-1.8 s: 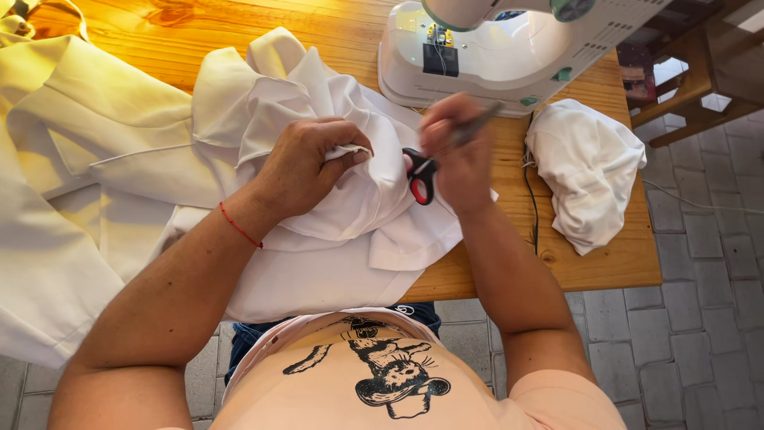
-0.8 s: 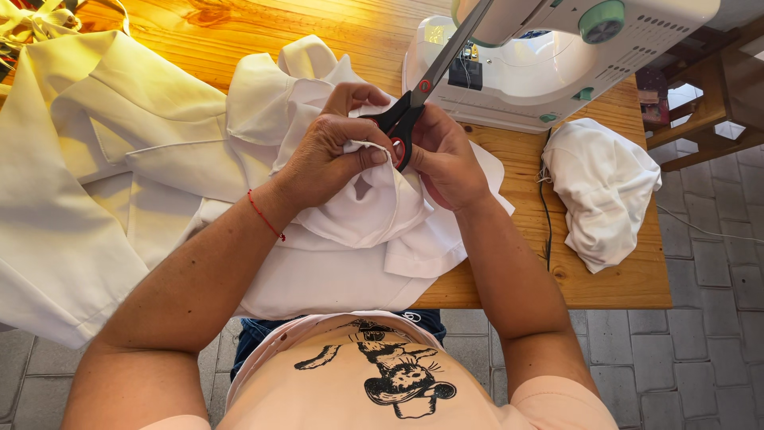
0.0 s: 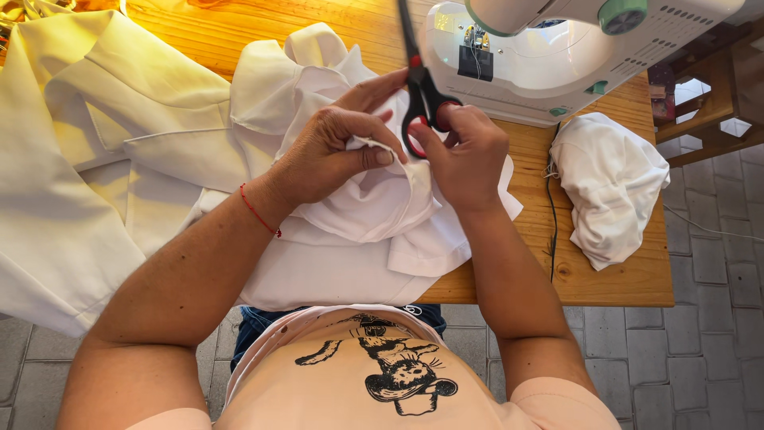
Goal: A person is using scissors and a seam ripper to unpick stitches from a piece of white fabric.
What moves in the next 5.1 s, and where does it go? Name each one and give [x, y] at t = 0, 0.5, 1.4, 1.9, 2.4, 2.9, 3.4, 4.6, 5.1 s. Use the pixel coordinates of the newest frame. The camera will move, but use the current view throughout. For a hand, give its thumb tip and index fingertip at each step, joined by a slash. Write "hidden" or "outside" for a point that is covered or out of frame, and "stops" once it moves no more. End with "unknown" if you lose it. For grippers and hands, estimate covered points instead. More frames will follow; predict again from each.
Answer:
black and red scissors: [417, 72] [374, 100] [410, 129] [488, 107] [433, 140] [435, 182] stops
left hand: [405, 163]/[407, 156] [380, 119]/[389, 117] [390, 146]/[392, 148] [392, 130]/[397, 133] [393, 171]/[391, 160] [400, 176]/[396, 158] [399, 180]/[394, 165] [398, 181]/[399, 170] [398, 184]/[400, 171]
right hand: [412, 123]/[434, 121] [452, 114]/[443, 103] [380, 169]/[404, 149] [423, 163]/[435, 142] [402, 186]/[417, 168] [438, 226]/[469, 200] [433, 223]/[466, 205] [436, 215]/[464, 201] [438, 211]/[468, 205]

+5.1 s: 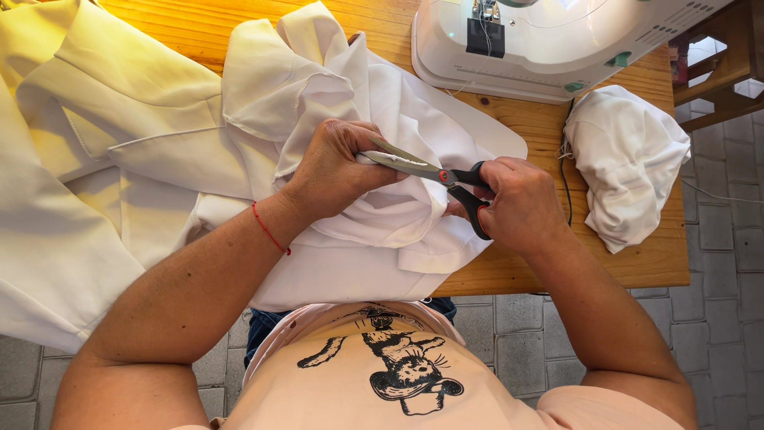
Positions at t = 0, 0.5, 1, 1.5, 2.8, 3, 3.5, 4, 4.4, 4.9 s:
black and red scissors: [443, 176] [437, 175] [473, 175] [487, 172] [466, 166] [461, 162] [454, 166] [443, 170] [437, 170] [431, 168]
large white garment: [356, 217] [356, 221] [360, 216] [358, 210] [366, 204] [361, 205] [360, 211] [358, 212] stops
left hand: [406, 178]/[407, 165] [409, 181]/[411, 170] [359, 167]/[359, 151] [317, 148]/[320, 148] [348, 135]/[376, 124] [390, 148]/[386, 123] [389, 134]/[395, 126] [407, 165]/[404, 144] [407, 172]/[406, 154] [407, 175]/[406, 158]
right hand: [447, 202]/[479, 194] [442, 203]/[473, 191] [463, 212]/[519, 202] [475, 209]/[532, 200] [460, 203]/[512, 194] [459, 194]/[491, 186] [455, 197]/[485, 188] [444, 204]/[472, 193] [439, 208]/[466, 189] [433, 205]/[463, 182]

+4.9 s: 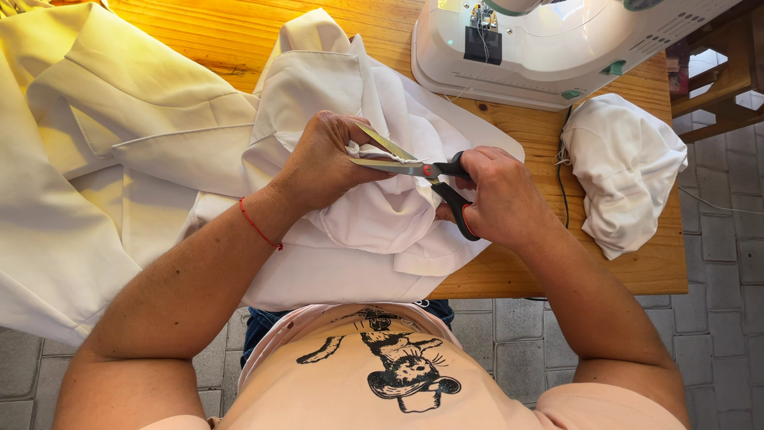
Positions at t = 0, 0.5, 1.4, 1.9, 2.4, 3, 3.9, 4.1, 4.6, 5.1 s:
black and red scissors: [427, 171] [430, 171] [440, 174] [428, 170] [445, 173] [455, 176] [444, 176] [439, 174] [448, 174] [439, 173]
left hand: [402, 176]/[402, 159] [395, 174]/[398, 159] [384, 163]/[389, 153] [398, 174]/[400, 162] [378, 157]/[387, 144] [379, 151]/[381, 136] [391, 166]/[394, 156] [396, 173]/[395, 161] [383, 160]/[387, 149] [391, 169]/[394, 157]
right hand: [429, 207]/[459, 185] [437, 199]/[463, 188] [447, 203]/[473, 192] [440, 204]/[463, 186] [454, 205]/[483, 193] [456, 207]/[487, 198] [451, 213]/[479, 196] [446, 214]/[474, 192] [453, 208]/[482, 198] [453, 205]/[475, 193]

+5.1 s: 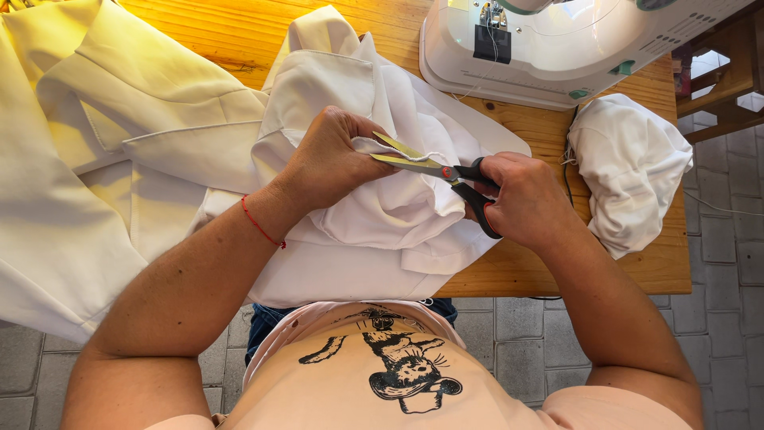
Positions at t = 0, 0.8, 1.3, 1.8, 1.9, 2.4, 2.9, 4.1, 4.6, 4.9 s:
black and red scissors: [446, 172] [456, 175] [444, 168] [457, 172] [457, 172] [446, 168] [470, 165] [486, 166] [488, 171] [481, 172]
large white garment: [356, 213] [356, 209] [356, 213] [355, 209] [356, 209] [355, 213] [357, 214] [367, 205] [371, 194] [366, 203]
left hand: [401, 167]/[405, 155] [392, 160]/[398, 151] [398, 167]/[403, 154] [390, 159]/[394, 147] [392, 158]/[396, 147] [401, 169]/[406, 153] [391, 159]/[387, 137] [383, 146]/[400, 81] [367, 112]/[392, 106] [419, 150]/[417, 128]
right hand: [460, 204]/[483, 192] [464, 205]/[494, 199] [463, 198]/[484, 188] [465, 200]/[492, 195] [465, 200]/[493, 195] [455, 197]/[483, 186] [470, 198]/[510, 190] [477, 205]/[533, 199] [480, 208]/[533, 205] [477, 206]/[514, 203]

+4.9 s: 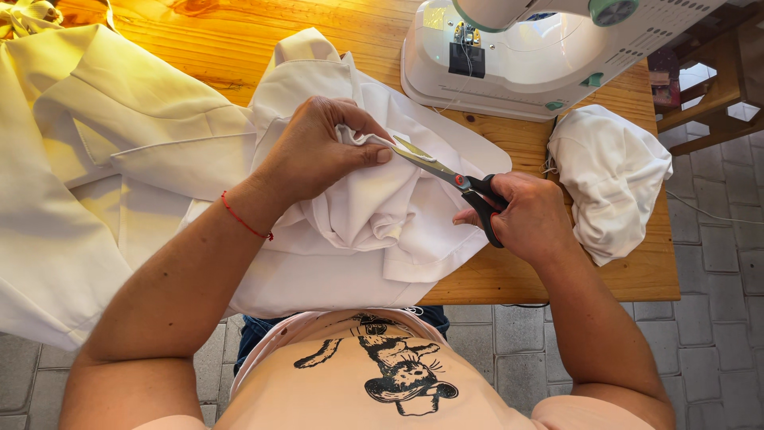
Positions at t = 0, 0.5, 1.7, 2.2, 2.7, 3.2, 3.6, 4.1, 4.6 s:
black and red scissors: [458, 180] [448, 184] [441, 181] [436, 182] [433, 178] [440, 181] [430, 178] [442, 179] [438, 180]
left hand: [392, 158]/[390, 138] [386, 164]/[379, 150] [387, 162]/[384, 142] [388, 167]/[384, 151] [380, 169]/[382, 156] [377, 162]/[380, 153] [385, 180]/[390, 166] [374, 162]/[376, 147] [381, 164]/[380, 151]
right hand: [456, 213]/[492, 210] [447, 218]/[483, 214] [439, 215]/[473, 210] [437, 219]/[469, 209] [436, 214]/[468, 202] [444, 212]/[477, 208] [431, 215]/[463, 198] [444, 214]/[477, 204] [438, 217]/[470, 204]

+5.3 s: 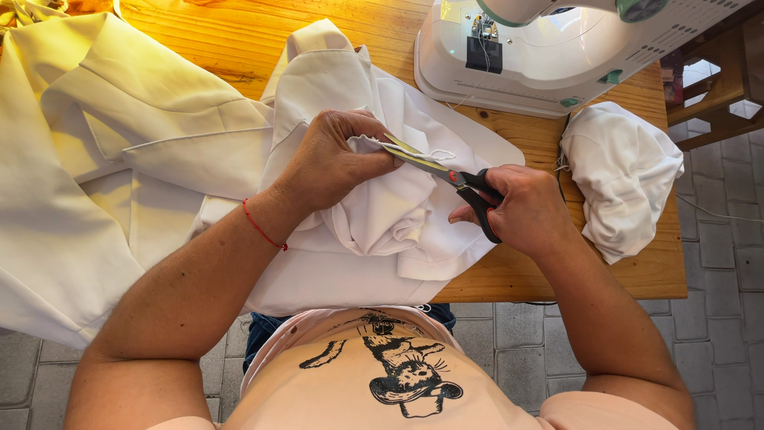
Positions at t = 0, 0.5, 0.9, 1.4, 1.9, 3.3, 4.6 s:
left hand: [401, 162]/[401, 151] [406, 174]/[412, 158] [403, 167]/[405, 156] [399, 157]/[403, 149] [393, 153]/[394, 149] [389, 157]/[395, 149] [391, 173]/[398, 164]
right hand: [454, 211]/[486, 204] [442, 208]/[473, 190] [449, 208]/[485, 197] [455, 210]/[489, 205] [457, 211]/[491, 208] [457, 207]/[485, 201] [454, 208]/[487, 192]

